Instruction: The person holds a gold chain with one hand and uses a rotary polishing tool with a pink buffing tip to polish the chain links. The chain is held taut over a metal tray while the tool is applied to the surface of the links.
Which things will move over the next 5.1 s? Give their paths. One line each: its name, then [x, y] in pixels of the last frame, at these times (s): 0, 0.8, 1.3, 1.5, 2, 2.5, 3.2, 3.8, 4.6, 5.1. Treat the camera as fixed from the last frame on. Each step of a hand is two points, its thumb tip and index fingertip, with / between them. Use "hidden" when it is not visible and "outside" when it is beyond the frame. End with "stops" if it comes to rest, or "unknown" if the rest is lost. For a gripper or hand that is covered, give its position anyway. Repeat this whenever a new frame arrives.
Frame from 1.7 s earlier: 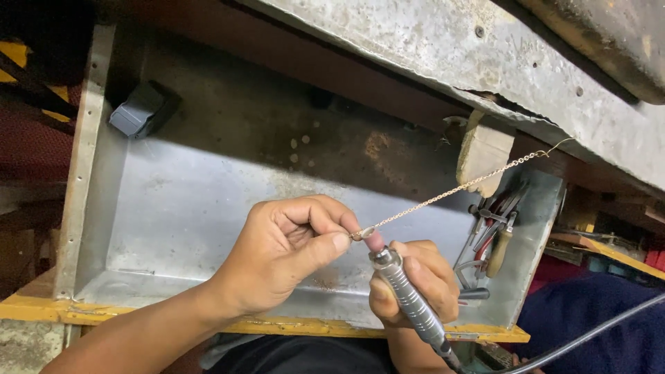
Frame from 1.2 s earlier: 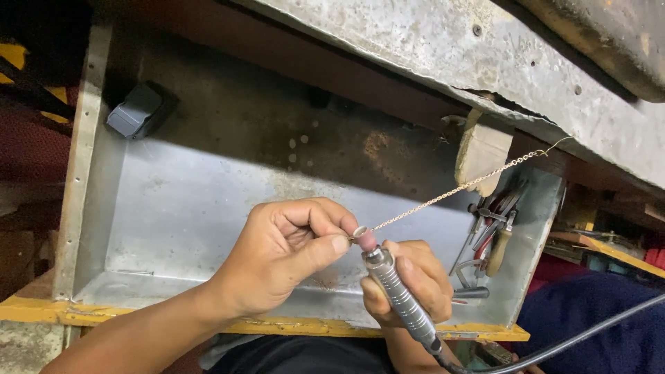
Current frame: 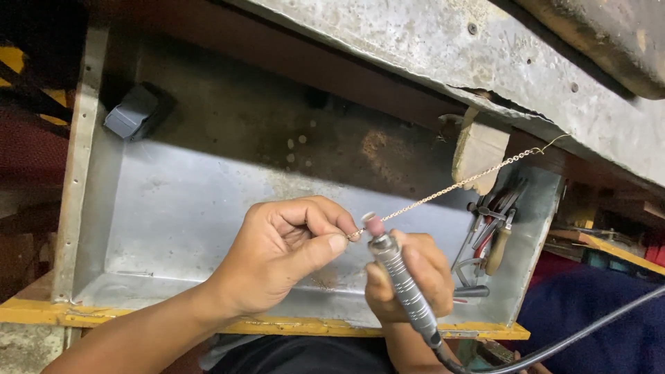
gold chain: [444, 191] [440, 190] [432, 193] [428, 194] [429, 193] [432, 195] stops
silver rotary polishing tool with pink tip: [406, 290] [392, 290] [425, 293] [417, 294] [389, 292] [403, 288] [406, 286] [410, 297] [414, 300] [402, 303]
left hand: [341, 239]/[336, 254] [341, 237]/[334, 252] [323, 241]/[316, 256] [320, 243]/[312, 260] [323, 245]/[313, 263] [323, 247]/[317, 263] [323, 246]/[313, 260] [323, 248]/[315, 263] stops
right hand: [379, 266]/[406, 254] [366, 268]/[397, 254] [400, 275]/[430, 260] [391, 276]/[421, 260] [363, 273]/[391, 258] [374, 269]/[401, 256] [376, 267]/[407, 254] [386, 283]/[416, 265] [388, 285]/[416, 267] [374, 289]/[403, 270]

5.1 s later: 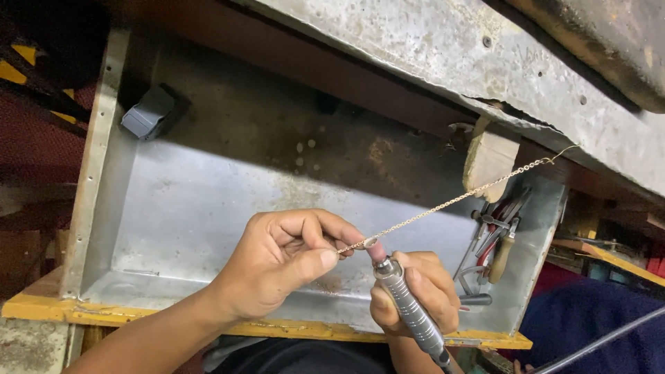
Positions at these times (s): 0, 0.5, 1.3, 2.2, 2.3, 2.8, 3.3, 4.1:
silver rotary polishing tool with pink tip: [409, 309] [408, 309] [419, 299] [426, 297] [422, 302] [402, 312] [413, 313] [415, 310]
right hand: [381, 293]/[411, 275] [382, 295]/[411, 276] [392, 282]/[420, 267] [398, 282]/[427, 266] [396, 288]/[425, 271] [375, 293]/[405, 277] [386, 299]/[417, 278] [389, 295]/[417, 275]

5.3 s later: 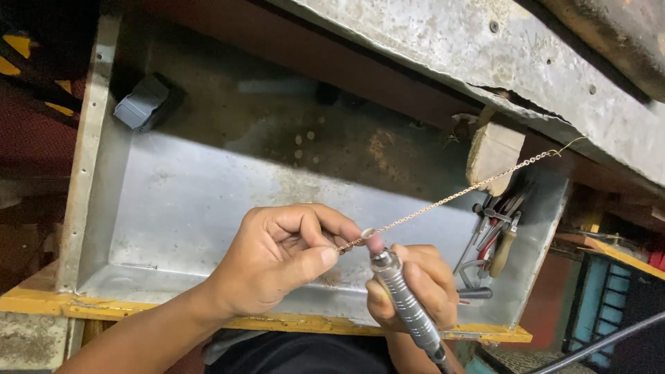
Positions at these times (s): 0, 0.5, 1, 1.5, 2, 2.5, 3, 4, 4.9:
silver rotary polishing tool with pink tip: [407, 303] [416, 297] [400, 302] [416, 299] [418, 274] [412, 255] [412, 255] [415, 301] [406, 304]
left hand: [334, 252]/[324, 266] [334, 253]/[323, 267] [334, 250]/[320, 266] [333, 247]/[324, 261] [334, 249]/[318, 260] [342, 249]/[341, 257] [349, 243]/[358, 249] [341, 243]/[339, 255] [344, 238]/[343, 255]
right hand: [378, 286]/[411, 268] [385, 281]/[418, 263] [372, 285]/[404, 268] [388, 283]/[419, 265] [397, 251]/[392, 239] [386, 231]/[377, 229] [387, 230]/[377, 226] [391, 285]/[415, 271] [379, 290]/[402, 273]

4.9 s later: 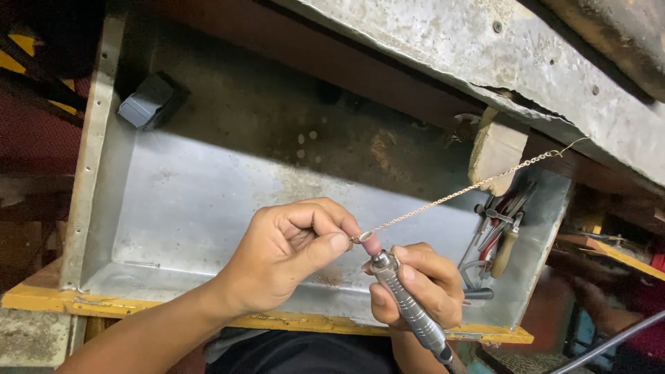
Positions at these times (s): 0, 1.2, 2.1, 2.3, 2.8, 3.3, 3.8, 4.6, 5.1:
gold chain: [454, 194] [462, 194] [386, 181] [401, 184] [449, 193] [450, 194] [447, 195] stops
silver rotary polishing tool with pink tip: [408, 303] [414, 298] [450, 302] [462, 286] [442, 290] [404, 290] [401, 294] [398, 298] [398, 300]
left hand: [347, 237]/[346, 254] [347, 238]/[341, 256] [299, 234]/[301, 239] [319, 230]/[306, 245] [337, 240]/[329, 257] stops
right hand: [381, 290]/[405, 273] [384, 285]/[408, 268] [409, 268]/[437, 256] [434, 275]/[449, 249] [414, 272]/[442, 252] [381, 272]/[408, 257] [373, 274]/[398, 264] [371, 277]/[394, 266] [370, 279]/[394, 268]

